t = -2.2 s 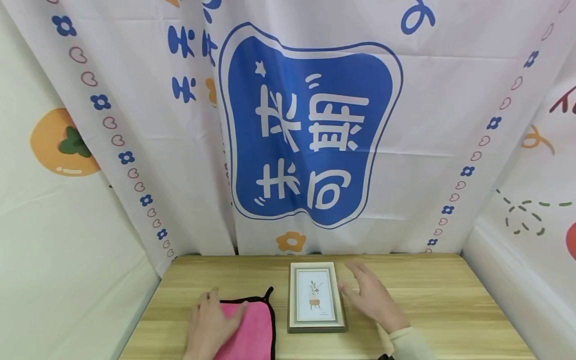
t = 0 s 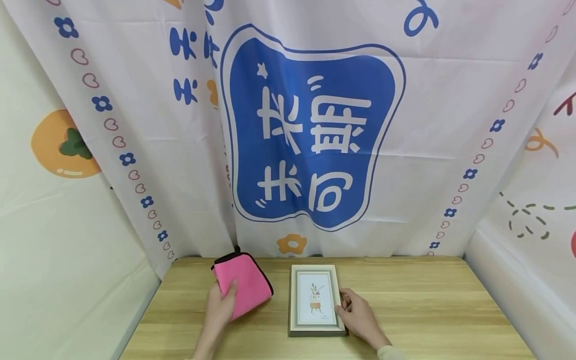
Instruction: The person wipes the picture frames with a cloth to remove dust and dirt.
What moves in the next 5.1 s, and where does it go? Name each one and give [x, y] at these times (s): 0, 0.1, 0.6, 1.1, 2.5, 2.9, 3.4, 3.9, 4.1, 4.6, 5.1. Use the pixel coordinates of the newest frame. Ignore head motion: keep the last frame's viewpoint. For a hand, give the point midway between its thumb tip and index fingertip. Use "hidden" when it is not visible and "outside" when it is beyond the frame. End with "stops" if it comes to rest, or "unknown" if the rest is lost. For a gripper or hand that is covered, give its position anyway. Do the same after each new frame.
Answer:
pink cloth with black trim: [242, 285] [243, 280] [249, 260] [273, 263] [286, 263] [288, 264] [287, 267] [286, 274] [286, 277] [286, 285] [284, 295]
left hand: [228, 278] [229, 276] [240, 270] [263, 269] [281, 272] [284, 276] [284, 274] [283, 284] [283, 285] [283, 297] [280, 307]

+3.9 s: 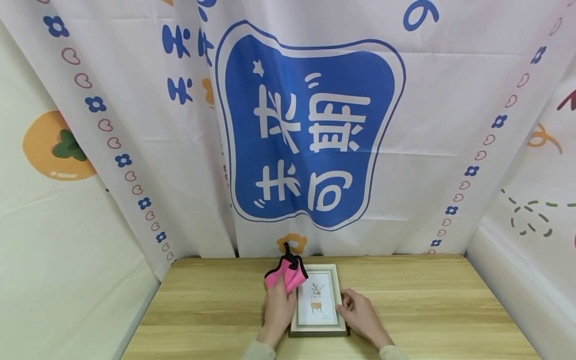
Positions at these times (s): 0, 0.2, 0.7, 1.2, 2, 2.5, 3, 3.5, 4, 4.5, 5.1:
pink cloth with black trim: [286, 274] [286, 277] [285, 285] [284, 296] [282, 309] [279, 318] [260, 289] [244, 257] [267, 262] [282, 268] [282, 274]
left hand: [283, 284] [283, 286] [283, 298] [280, 308] [278, 322] [273, 323] [248, 288] [237, 267] [263, 273] [278, 273] [280, 279]

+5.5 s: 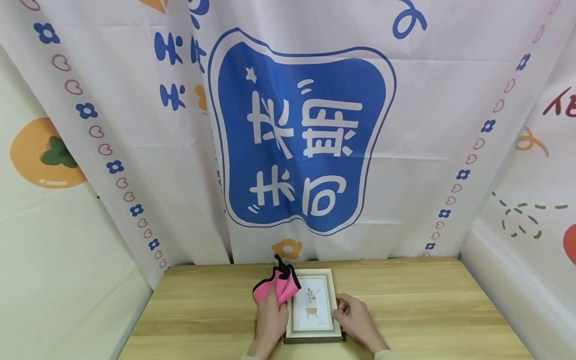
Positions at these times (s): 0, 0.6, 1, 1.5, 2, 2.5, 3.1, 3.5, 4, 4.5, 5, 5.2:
pink cloth with black trim: [277, 286] [276, 302] [275, 310] [273, 325] [271, 330] [256, 290] [283, 269] [288, 276] [287, 278] [288, 285] [286, 295] [286, 298]
left hand: [275, 293] [273, 309] [272, 318] [271, 331] [270, 335] [257, 298] [286, 279] [289, 284] [289, 288] [288, 296] [288, 306] [288, 310]

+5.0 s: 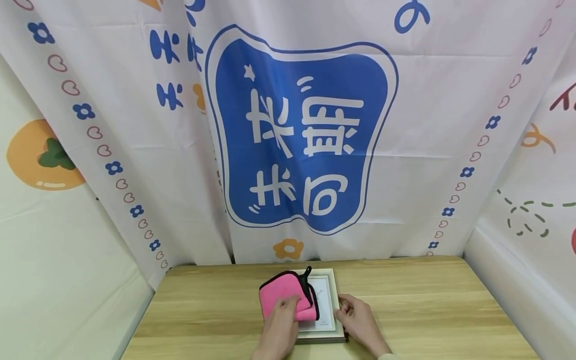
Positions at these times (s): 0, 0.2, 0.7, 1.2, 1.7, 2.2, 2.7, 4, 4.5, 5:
pink cloth with black trim: [288, 296] [288, 299] [288, 310] [287, 322] [285, 326] [278, 283] [287, 272] [289, 303] [288, 320] [281, 307]
left hand: [290, 307] [289, 311] [290, 324] [290, 337] [285, 342] [270, 287] [288, 281] [290, 316] [290, 335] unknown

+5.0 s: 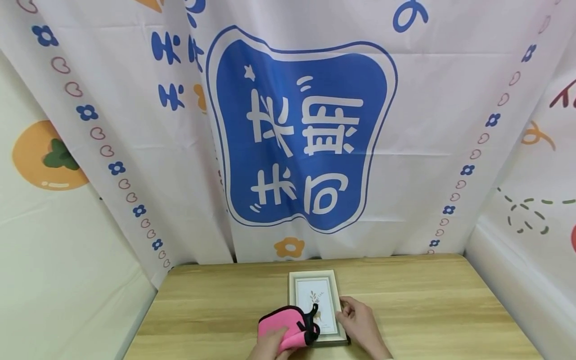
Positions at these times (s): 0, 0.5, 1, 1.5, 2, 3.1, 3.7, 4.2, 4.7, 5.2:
pink cloth with black trim: [283, 305] [276, 291] [280, 261] [286, 265] [298, 264] [320, 263] [336, 269] [287, 257] [280, 267] [284, 267]

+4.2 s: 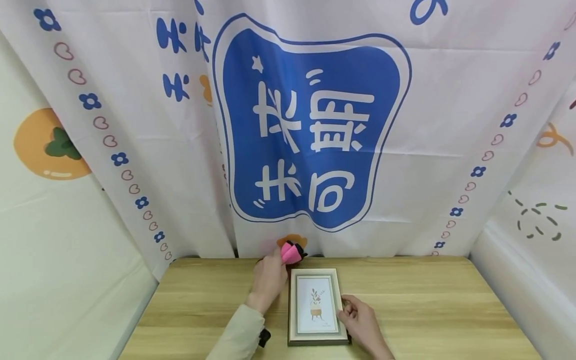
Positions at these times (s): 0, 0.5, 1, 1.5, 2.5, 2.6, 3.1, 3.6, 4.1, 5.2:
pink cloth with black trim: [290, 254] [282, 264] [286, 264] [289, 263] [303, 262] [305, 262] [315, 262] [323, 261] [330, 261] [323, 274]
left hand: [277, 260] [288, 268] [292, 269] [295, 268] [307, 270] [309, 271] [320, 270] [327, 270] [333, 268] [321, 285]

